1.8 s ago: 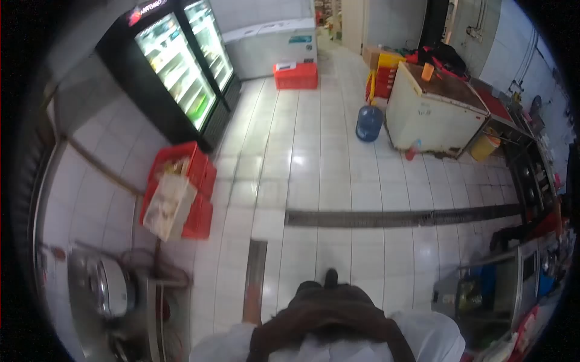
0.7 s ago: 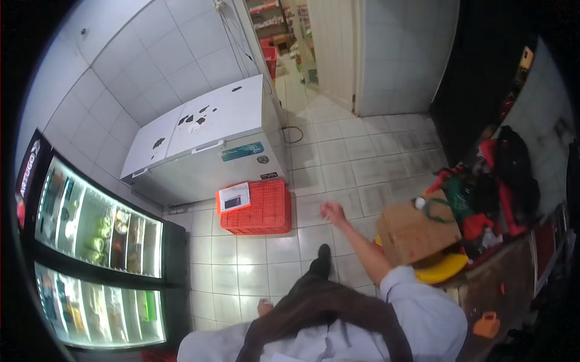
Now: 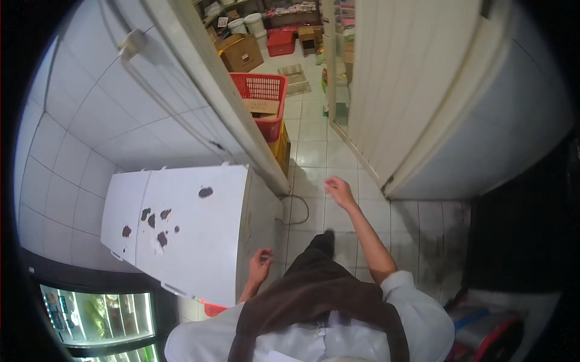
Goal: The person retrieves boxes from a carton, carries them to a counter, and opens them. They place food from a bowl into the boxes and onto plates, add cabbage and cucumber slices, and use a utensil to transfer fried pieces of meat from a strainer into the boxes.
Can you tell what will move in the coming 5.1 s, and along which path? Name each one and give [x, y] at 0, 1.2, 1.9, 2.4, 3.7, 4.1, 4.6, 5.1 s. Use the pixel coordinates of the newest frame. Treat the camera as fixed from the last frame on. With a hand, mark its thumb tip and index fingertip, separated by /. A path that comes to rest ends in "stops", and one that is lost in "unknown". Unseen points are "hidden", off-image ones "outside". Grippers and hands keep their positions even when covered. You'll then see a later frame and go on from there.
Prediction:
left hand: [272, 257]/[271, 249] [214, 72]/[208, 73] [231, 64]/[232, 67] [222, 47]/[222, 48] [240, 44]/[237, 45] [241, 42]/[237, 43] [238, 44]/[235, 44] [233, 44]/[235, 46]
right hand: [328, 188]/[328, 185] [301, 59]/[302, 60] [260, 38]/[262, 38] [241, 35]/[245, 34] [250, 44]/[250, 47] [250, 43]/[251, 45] [251, 43]/[252, 45] [244, 36]/[244, 39]

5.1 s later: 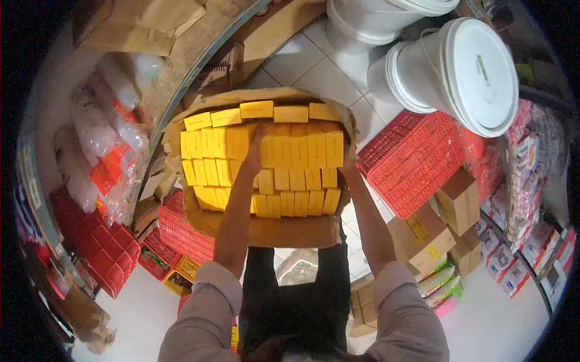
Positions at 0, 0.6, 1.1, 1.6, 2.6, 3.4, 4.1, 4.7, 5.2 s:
stack of yellow boxes: [301, 148] outside outside outside outside outside [168, 355] [165, 352] [157, 346]
left hand: [260, 130]/[270, 126] [175, 348]/[177, 340] outside outside outside outside [172, 359]/[172, 357] [167, 356]/[167, 354] [160, 350]/[160, 349]
right hand: [345, 137]/[340, 123] outside outside outside outside outside [164, 357]/[163, 355] [161, 353]/[161, 352] [154, 348]/[154, 346]

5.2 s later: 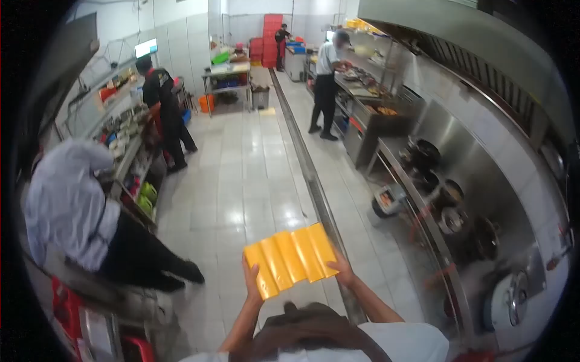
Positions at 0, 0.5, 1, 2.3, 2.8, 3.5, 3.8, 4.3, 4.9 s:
stack of yellow boxes: [291, 260] [266, 115] [256, 79] [312, 39] [323, 32] [336, 24] [328, 24] stops
yellow takeaway box: hidden hidden hidden hidden hidden [339, 23] [330, 32] [317, 48] [318, 48]
left hand: [253, 267]/[247, 252] [246, 107]/[248, 107] [246, 73]/[248, 74] [305, 38]/[306, 38] unknown
right hand: [325, 266]/[322, 241] [280, 102]/[284, 100] [268, 70]/[269, 69] [315, 37]/[318, 36] unknown

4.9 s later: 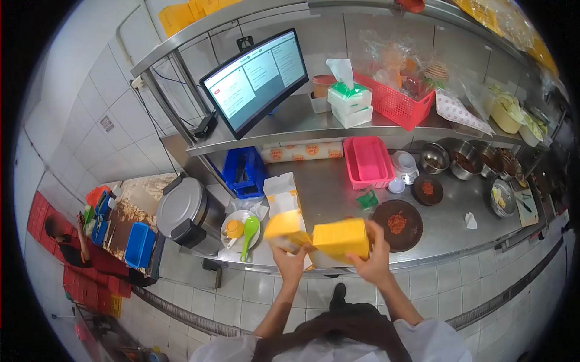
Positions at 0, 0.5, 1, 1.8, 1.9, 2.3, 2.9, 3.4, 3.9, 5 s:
yellow takeaway box: [317, 237] [326, 284] [336, 244] [322, 174] [319, 172] [312, 167] stops
yellow takeaway box: [176, 18] [176, 18] [176, 18] [176, 18] [176, 19] [157, 148] [294, 227] [291, 212] [286, 207] [328, 172]
left hand: [307, 243]/[286, 232] [299, 280]/[318, 271] [328, 241]/[328, 227] [164, 37]/[146, 22] [178, 10]/[160, 5] [183, 153]/[171, 142] [293, 233]/[284, 215] [289, 217]/[272, 208] [274, 215]/[262, 210] [211, 209]/[201, 198]
right hand: [345, 257]/[358, 230] [326, 285]/[329, 261] [349, 236]/[345, 233] [316, 180]/[316, 167] [315, 183]/[316, 169] [312, 191]/[323, 161] [295, 236]/[302, 205] [298, 222]/[313, 198] [304, 229]/[302, 213] [325, 169]/[323, 158]

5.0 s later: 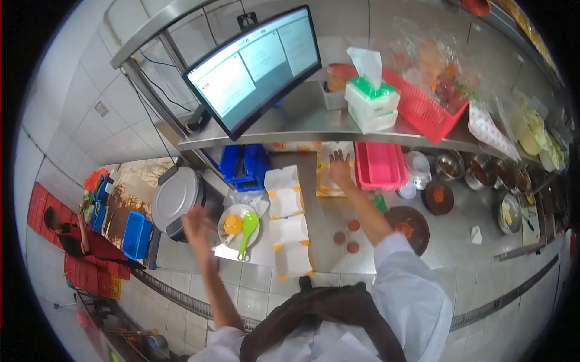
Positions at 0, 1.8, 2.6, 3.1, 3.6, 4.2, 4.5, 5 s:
yellow takeaway box: hidden hidden hidden [305, 197] [338, 229] [367, 242] [367, 241] [370, 220]

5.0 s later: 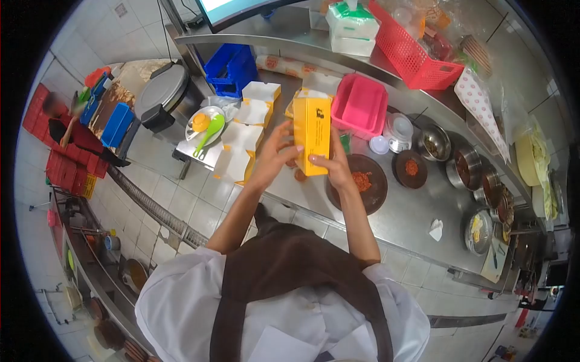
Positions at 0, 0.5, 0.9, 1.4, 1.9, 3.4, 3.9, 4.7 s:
yellow takeaway box: [313, 136] [308, 136] [304, 153] [265, 187] [315, 95] [312, 91] stops
open white-lined takeaway box: [237, 153] [237, 153] [237, 153] [237, 153] [237, 153] [237, 153] [237, 153] [418, 206]
left hand: [300, 146]/[292, 123] [281, 147]/[270, 117] [297, 183]/[289, 130] [248, 171]/[249, 163] [212, 152]/[204, 140] [224, 161]/[220, 150] [223, 154]/[225, 148] [264, 123]/[269, 106]
right hand: [309, 157]/[323, 123] [334, 143]/[331, 122] [302, 154]/[300, 137] [271, 173]/[271, 169] [318, 82]/[317, 81] [302, 175]/[314, 163] [310, 162]/[323, 155] [421, 224]/[425, 219]

